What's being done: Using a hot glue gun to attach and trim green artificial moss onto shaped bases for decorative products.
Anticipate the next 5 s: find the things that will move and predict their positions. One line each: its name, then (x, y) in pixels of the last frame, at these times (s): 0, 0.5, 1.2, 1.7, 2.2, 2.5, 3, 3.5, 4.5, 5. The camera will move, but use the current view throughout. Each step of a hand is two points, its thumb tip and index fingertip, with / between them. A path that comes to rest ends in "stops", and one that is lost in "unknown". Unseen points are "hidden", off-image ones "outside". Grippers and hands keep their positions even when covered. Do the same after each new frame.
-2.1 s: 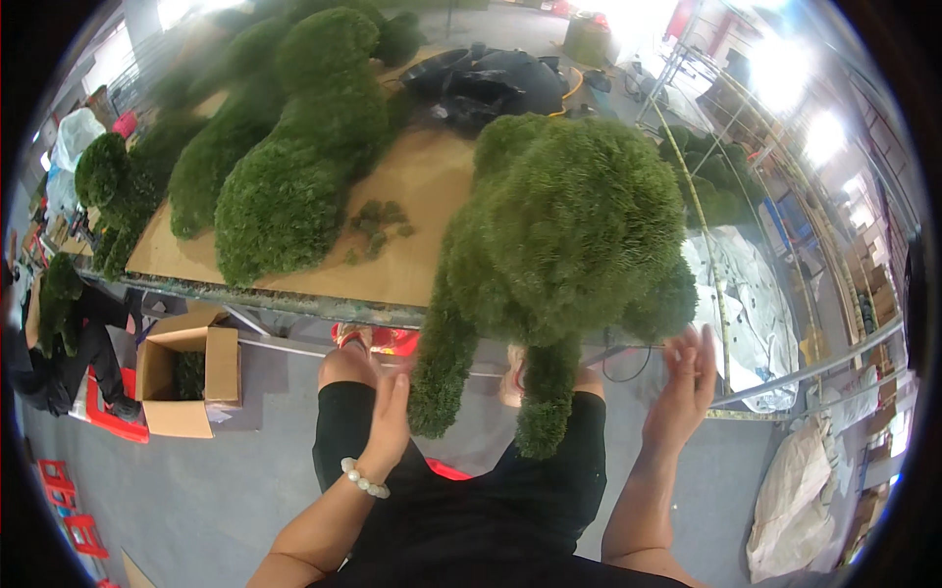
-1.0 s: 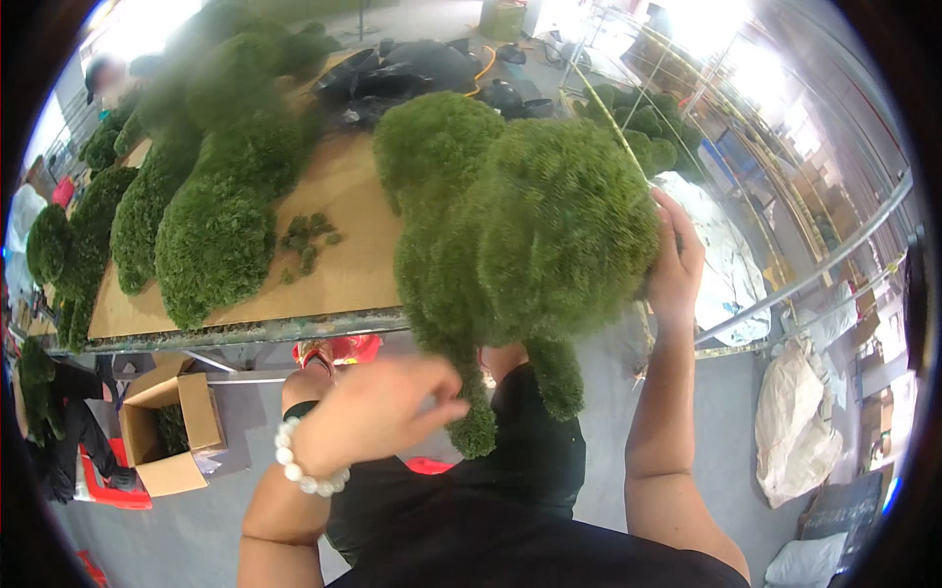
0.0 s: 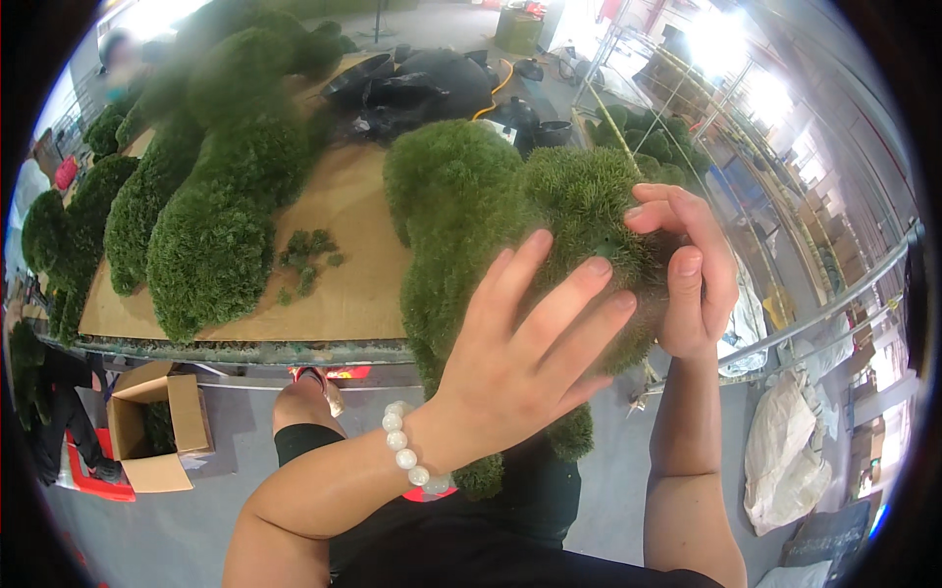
small green moss sprig: hidden hidden hidden hidden hidden hidden (559, 493) (475, 462) (465, 404) (476, 419)
blue hot glue gun: hidden hidden hidden hidden hidden hidden hidden hidden (725, 376) (646, 447)
left hand: (589, 376)/(619, 302) (586, 380)/(627, 295) (597, 376)/(624, 289) (593, 365)/(607, 232) (591, 362)/(612, 272) (584, 370)/(605, 293) (546, 510)/(563, 473) (453, 454)/(467, 451) (447, 418)/(453, 363) (462, 432)/(462, 394)
right hand: (685, 255)/(659, 190) (701, 278)/(663, 182) (678, 243)/(649, 180) (688, 247)/(691, 175) (682, 251)/(698, 184) (687, 268)/(699, 199) (574, 500)/(603, 394) (614, 330)/(639, 311) (694, 375)/(708, 351) (588, 460)/(658, 392)

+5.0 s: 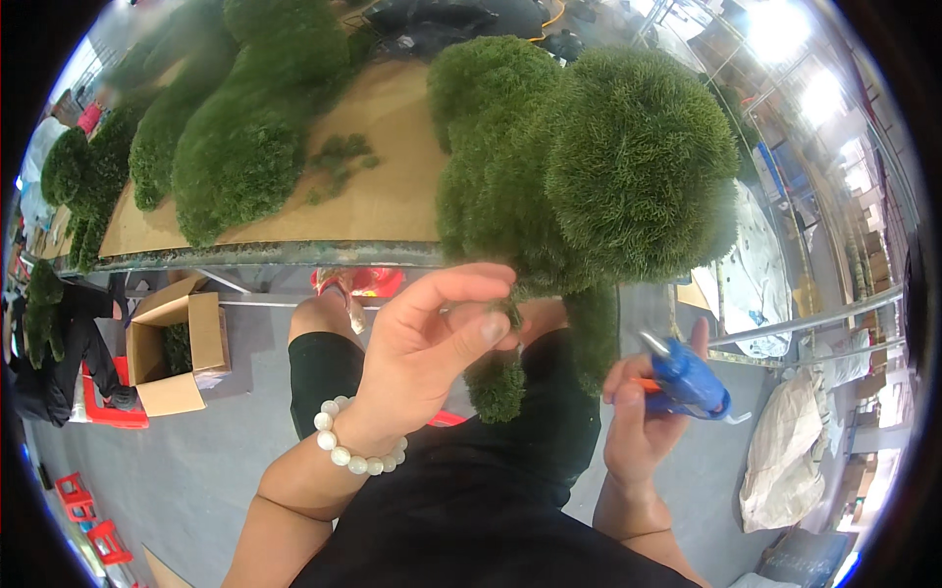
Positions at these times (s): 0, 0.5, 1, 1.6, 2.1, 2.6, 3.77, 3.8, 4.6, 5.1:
small green moss sprig: (508, 313) (506, 303) (458, 320) (702, 370) (610, 361) (451, 383) (496, 312) stops
blue hot glue gun: (681, 382) (661, 363) (815, 361) (815, 398) (760, 381) (804, 373) (604, 347) stops
left hand: (491, 326)/(495, 284) (476, 310)/(490, 277) (443, 316)/(440, 303) (698, 373)/(750, 316) (609, 357)/(623, 318) (441, 382)/(448, 324) (479, 322)/(464, 281) (479, 322)/(464, 282) (486, 325)/(464, 289) (485, 328)/(466, 294)
right hand: (621, 385)/(698, 326) (584, 374)/(667, 316) (777, 352)/(784, 325) (757, 387)/(770, 368) (695, 387)/(732, 345) (735, 401)/(743, 314) (561, 360)/(602, 312) (561, 361)/(601, 313) (567, 363)/(592, 321) (565, 364)/(589, 323)

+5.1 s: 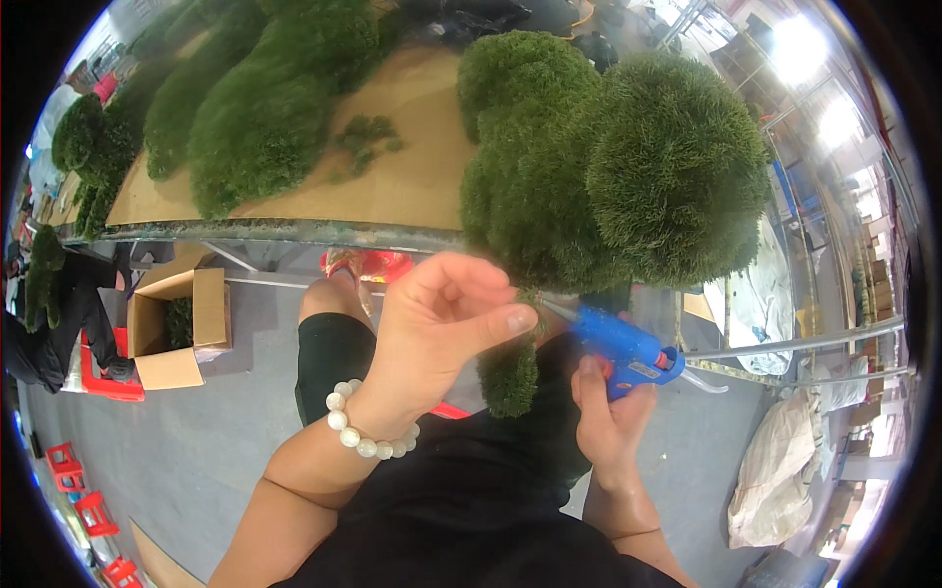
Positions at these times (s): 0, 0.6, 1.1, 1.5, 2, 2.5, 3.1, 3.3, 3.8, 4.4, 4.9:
small green moss sprig: (528, 309) (531, 343) (226, 335) (391, 291) (529, 267) (608, 309) (842, 201) (807, 130) (810, 82) (763, 83) (776, 107)
blue hot glue gun: (624, 350) (634, 357) (759, 344) (688, 286) (732, 296) (732, 296) (732, 296) (732, 296) hidden hidden hidden
left hand: (515, 321)/(498, 285) (516, 349)/(501, 309) (228, 360)/(211, 282) (370, 314)/(350, 250) (497, 280)/(481, 223) (572, 328)/(551, 286) (705, 220)/(702, 99) (702, 250)/(719, 136) (701, 250)/(714, 164) (703, 257)/(714, 170) (726, 271)/(720, 120)
right hand: (584, 364)/(608, 325) (586, 368)/(622, 320) (726, 339)/(725, 331) (675, 272)/(679, 265) (771, 318)/(793, 307) (592, 351)/(689, 240) (862, 245)/(888, 195) (831, 159)/(851, 91) unknown

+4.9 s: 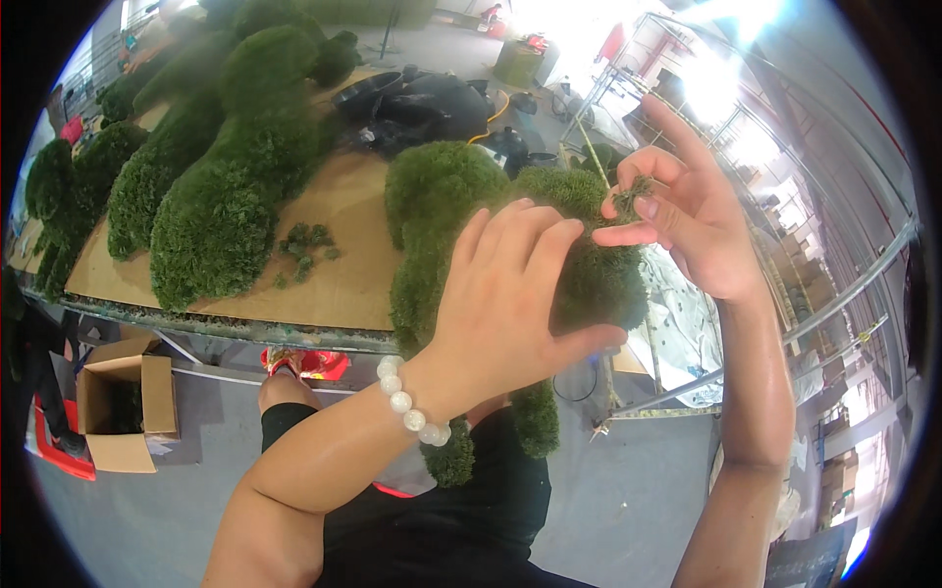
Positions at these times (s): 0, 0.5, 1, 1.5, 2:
small green moss sprig: (630, 200) (650, 172) (620, 191) (594, 215) (592, 224)
left hand: (603, 336)/(580, 226) (630, 341)/(583, 227) (605, 347)/(602, 237) (596, 346)/(604, 246) (599, 343)/(606, 252)
right hand: (639, 205)/(639, 105) (665, 183)/(668, 93) (634, 201)/(624, 96) (624, 215)/(571, 107) (618, 217)/(558, 129)

